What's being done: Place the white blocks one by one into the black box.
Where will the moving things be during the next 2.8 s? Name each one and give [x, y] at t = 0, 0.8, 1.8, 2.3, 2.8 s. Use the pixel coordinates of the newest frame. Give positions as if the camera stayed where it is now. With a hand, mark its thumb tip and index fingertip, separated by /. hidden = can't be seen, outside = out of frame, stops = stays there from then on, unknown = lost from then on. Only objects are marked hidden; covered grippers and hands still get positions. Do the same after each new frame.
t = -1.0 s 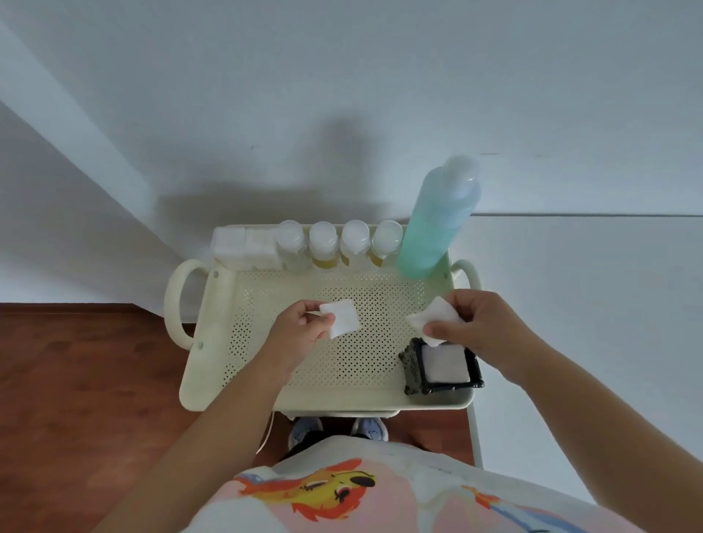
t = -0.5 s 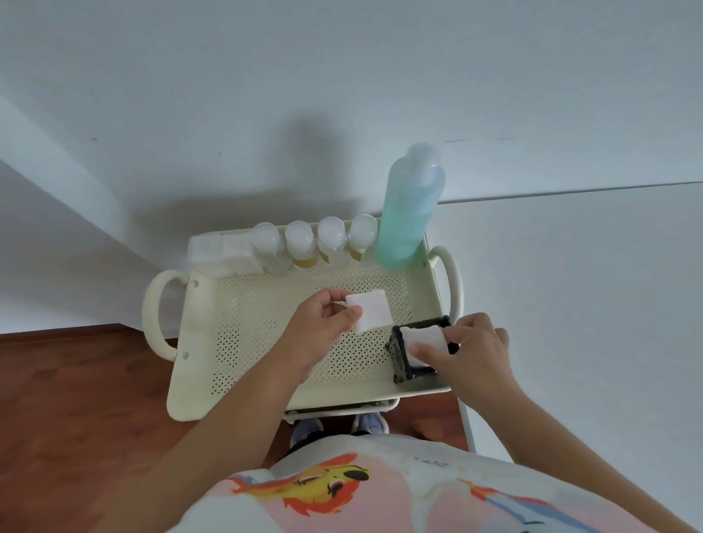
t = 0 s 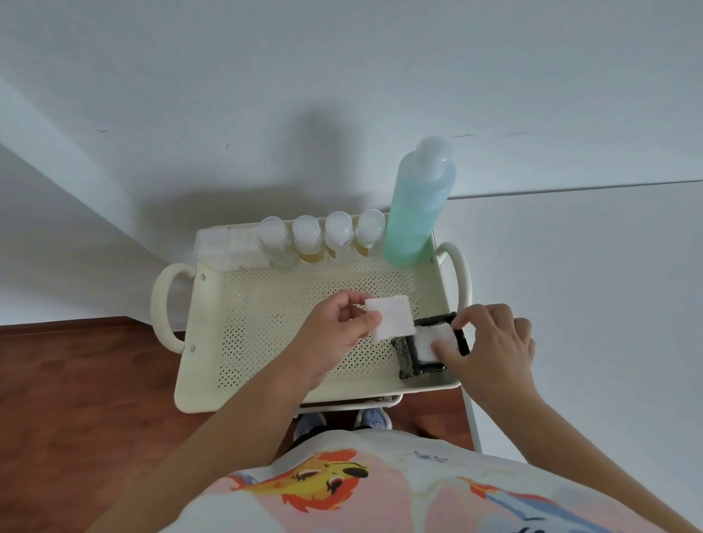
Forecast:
white square cotton pad: [390, 316] [440, 341] stops
left hand: [376, 317]/[376, 302] [429, 338]/[429, 326] [428, 333]/[432, 329] [426, 340]/[426, 334] [431, 342]/[431, 331]
right hand: [439, 342]/[452, 328] [449, 335]/[444, 317] [447, 341]/[447, 332] [448, 330]/[440, 320] [450, 342]/[443, 331]

